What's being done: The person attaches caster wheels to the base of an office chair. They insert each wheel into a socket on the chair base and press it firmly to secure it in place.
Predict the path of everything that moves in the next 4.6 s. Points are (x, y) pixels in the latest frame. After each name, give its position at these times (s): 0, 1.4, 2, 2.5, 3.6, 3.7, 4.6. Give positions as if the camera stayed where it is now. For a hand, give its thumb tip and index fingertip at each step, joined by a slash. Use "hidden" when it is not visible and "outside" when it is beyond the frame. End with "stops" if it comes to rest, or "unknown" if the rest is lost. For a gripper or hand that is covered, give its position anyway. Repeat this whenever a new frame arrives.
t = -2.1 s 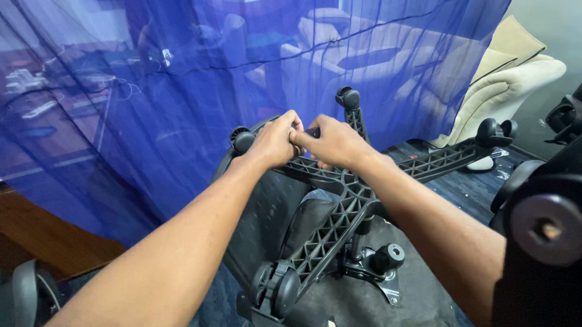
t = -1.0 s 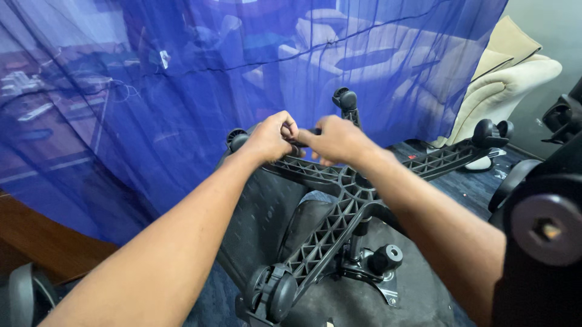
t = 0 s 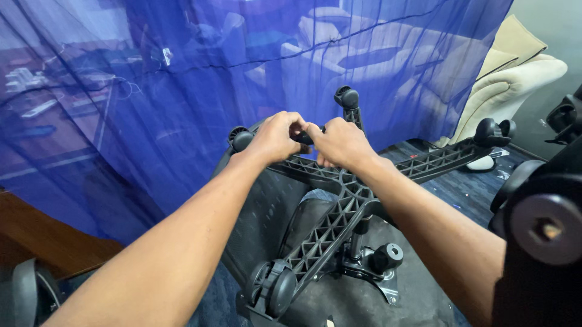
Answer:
right hand: (308, 126)/(321, 155) (311, 134)/(318, 137) (311, 134)/(324, 147) (310, 132)/(321, 137) (310, 125)/(323, 153) stops

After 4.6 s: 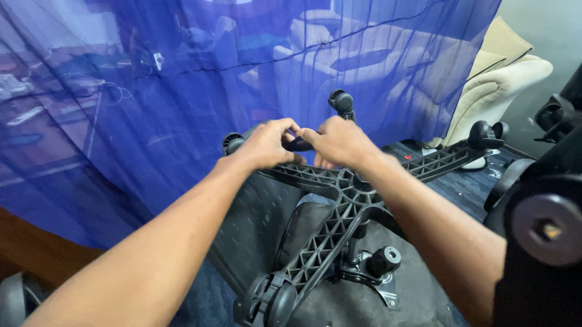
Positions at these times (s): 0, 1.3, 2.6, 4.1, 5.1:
left hand: (299, 162)/(294, 138) (294, 166)/(295, 143) (296, 163)/(300, 150) (295, 164)/(292, 145) (299, 161)/(293, 141)
right hand: (304, 132)/(319, 156) (305, 138)/(308, 170) (305, 150)/(318, 141) (301, 135)/(314, 163) (297, 135)/(316, 160)

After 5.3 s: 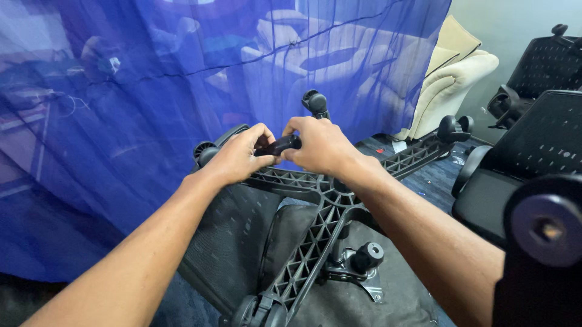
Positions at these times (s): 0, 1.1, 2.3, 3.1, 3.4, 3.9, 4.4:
black-handled screwdriver: (280, 145) (279, 143) (277, 139) (275, 148) (288, 134) (287, 139) (286, 139)
left hand: (279, 162)/(272, 144) (275, 159)/(270, 144) (274, 159)/(267, 144) (281, 160)/(274, 142) (281, 148)/(280, 139) (285, 153)/(284, 143) (287, 151)/(280, 138)
right hand: (279, 156)/(289, 136) (276, 154)/(284, 138) (272, 145)/(285, 133) (275, 137)/(295, 163) (289, 143)/(297, 135) (287, 148)/(299, 144) (288, 141)/(299, 149)

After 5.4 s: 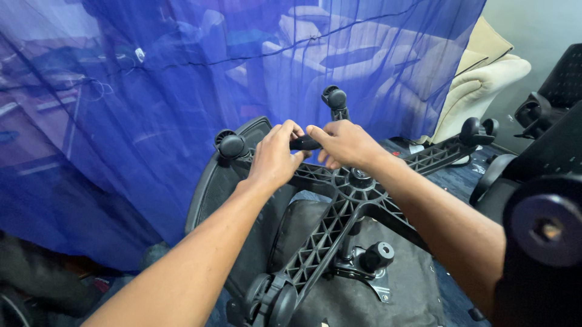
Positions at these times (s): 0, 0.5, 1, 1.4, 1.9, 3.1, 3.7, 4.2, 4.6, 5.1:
black-handled screwdriver: (306, 143) (305, 146) (303, 143) (303, 142) (303, 142) (298, 139) (302, 124) (306, 127) stops
left hand: (306, 154)/(298, 133) (304, 157)/(298, 137) (306, 155)/(299, 133) (308, 155)/(294, 133) (307, 154)/(296, 129) (296, 149)/(290, 129) (302, 139)/(289, 121) (308, 140)/(290, 118) (312, 143)/(301, 115) (307, 143)/(303, 121)
right hand: (310, 129)/(320, 148) (309, 135)/(317, 146) (303, 137)/(317, 144) (306, 128)/(318, 155) (305, 132)/(318, 152) (300, 122)/(311, 152) (294, 121)/(316, 131) (310, 114)/(325, 137) (310, 111)/(324, 133) (315, 126)/(317, 121)

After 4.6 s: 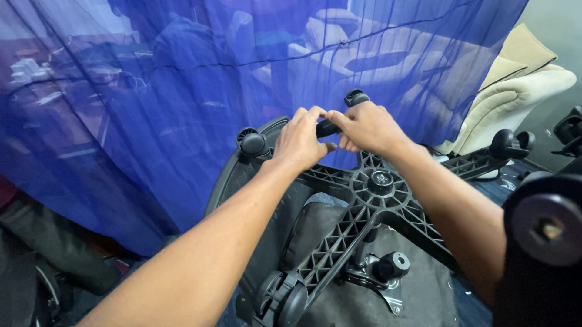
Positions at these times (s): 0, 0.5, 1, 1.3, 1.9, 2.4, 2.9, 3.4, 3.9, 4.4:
black-handled screwdriver: (327, 127) (326, 130) (327, 131) (325, 135) (322, 139) (322, 139) (325, 138) (328, 133) stops
left hand: (330, 146)/(321, 118) (325, 145)/(323, 123) (324, 145)/(316, 121) (326, 154)/(319, 126) (324, 151)/(316, 121) (326, 155)/(323, 128) (324, 154)/(325, 130) (330, 147)/(326, 128) (323, 147)/(323, 136) (328, 147)/(317, 126)
right hand: (331, 114)/(344, 136) (335, 129)/(337, 124) (326, 132)/(332, 129) (327, 123)/(338, 149) (324, 128)/(338, 156) (326, 131)/(339, 147) (329, 135)/(336, 138) (332, 137)/(335, 133) stops

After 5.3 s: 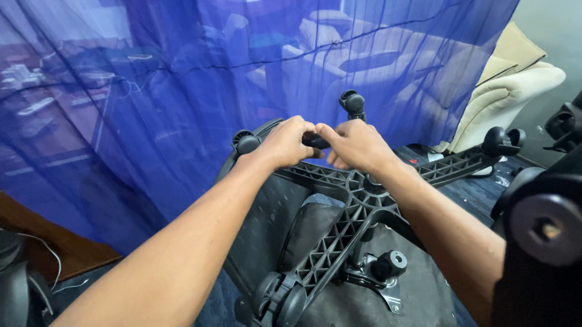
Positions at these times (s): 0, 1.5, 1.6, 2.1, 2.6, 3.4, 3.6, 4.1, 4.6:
black-handled screwdriver: (316, 140) (311, 136) (310, 133) (310, 131) (307, 126) (301, 126) (323, 106) (372, 116) (357, 130)
left hand: (320, 157)/(315, 137) (315, 155)/(306, 127) (315, 150)/(302, 130) (311, 147)/(301, 127) (299, 146)/(291, 131) (292, 147)/(290, 139) (315, 142)/(309, 134) (359, 157)/(358, 156) (367, 161)/(346, 146)
right hand: (320, 129)/(330, 149) (317, 122)/(332, 143) (315, 122)/(329, 143) (308, 125)/(324, 143) (302, 113)/(320, 131) (298, 113)/(316, 126) (326, 90)/(339, 98) (375, 95)/(383, 87) (353, 113)/(362, 99)

